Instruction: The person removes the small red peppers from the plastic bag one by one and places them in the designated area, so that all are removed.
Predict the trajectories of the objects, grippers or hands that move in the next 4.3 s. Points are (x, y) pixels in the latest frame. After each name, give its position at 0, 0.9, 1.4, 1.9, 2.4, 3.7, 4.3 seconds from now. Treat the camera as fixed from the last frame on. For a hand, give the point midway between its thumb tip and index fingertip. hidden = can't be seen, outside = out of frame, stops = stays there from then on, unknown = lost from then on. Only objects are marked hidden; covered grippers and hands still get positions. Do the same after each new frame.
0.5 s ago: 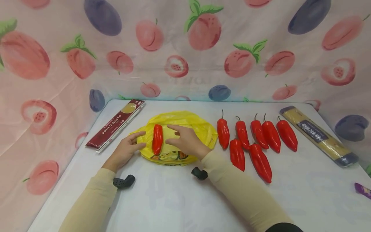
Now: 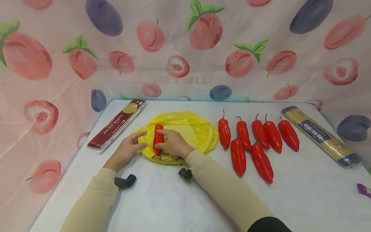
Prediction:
small red pepper: (158, 139) (162, 139) (172, 133) (187, 130) (218, 133) (282, 151) (281, 157)
right hand: (157, 137) (158, 138) (170, 134) (184, 131) (215, 135) (278, 152) (277, 158)

